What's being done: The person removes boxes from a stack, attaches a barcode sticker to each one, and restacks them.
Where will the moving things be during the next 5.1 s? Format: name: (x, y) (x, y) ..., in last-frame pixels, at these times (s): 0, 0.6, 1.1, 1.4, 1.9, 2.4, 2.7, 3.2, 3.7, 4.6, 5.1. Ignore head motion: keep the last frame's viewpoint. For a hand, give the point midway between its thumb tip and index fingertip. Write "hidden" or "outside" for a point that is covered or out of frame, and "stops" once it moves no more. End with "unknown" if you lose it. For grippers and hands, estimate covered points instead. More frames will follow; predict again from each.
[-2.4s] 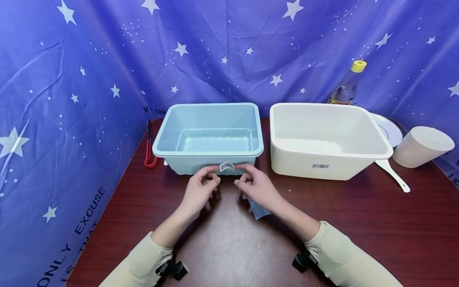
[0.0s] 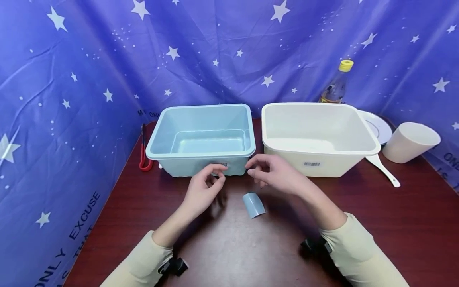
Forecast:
white plastic box: (317, 139) (317, 139) (317, 139) (317, 139) (317, 139) (317, 139) (317, 139) (321, 142) (321, 143) (336, 116) (323, 96)
left hand: (229, 175) (264, 165) (277, 149) (280, 140) (279, 131) (286, 133) (285, 136) (283, 141) (283, 141) (283, 127) (260, 112)
right hand: (250, 172) (275, 157) (311, 133) (349, 123) (381, 119) (370, 135) (365, 139) (369, 141) (371, 142) (401, 121) (394, 108)

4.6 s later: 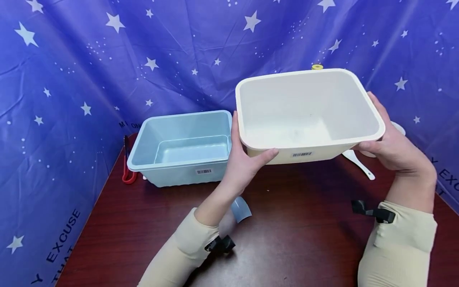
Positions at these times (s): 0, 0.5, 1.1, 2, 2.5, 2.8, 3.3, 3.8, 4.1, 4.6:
white plastic box: (307, 116) (292, 98) (257, 98) (217, 102) (197, 104) (185, 105) (175, 110) (179, 119) (180, 123) (183, 128)
left hand: (258, 129) (234, 116) (201, 112) (163, 112) (143, 113) (130, 113) (122, 116) (134, 124) (137, 130) (143, 139)
right hand: (364, 118) (355, 106) (319, 105) (278, 104) (259, 103) (246, 104) (235, 109) (234, 119) (232, 123) (231, 130)

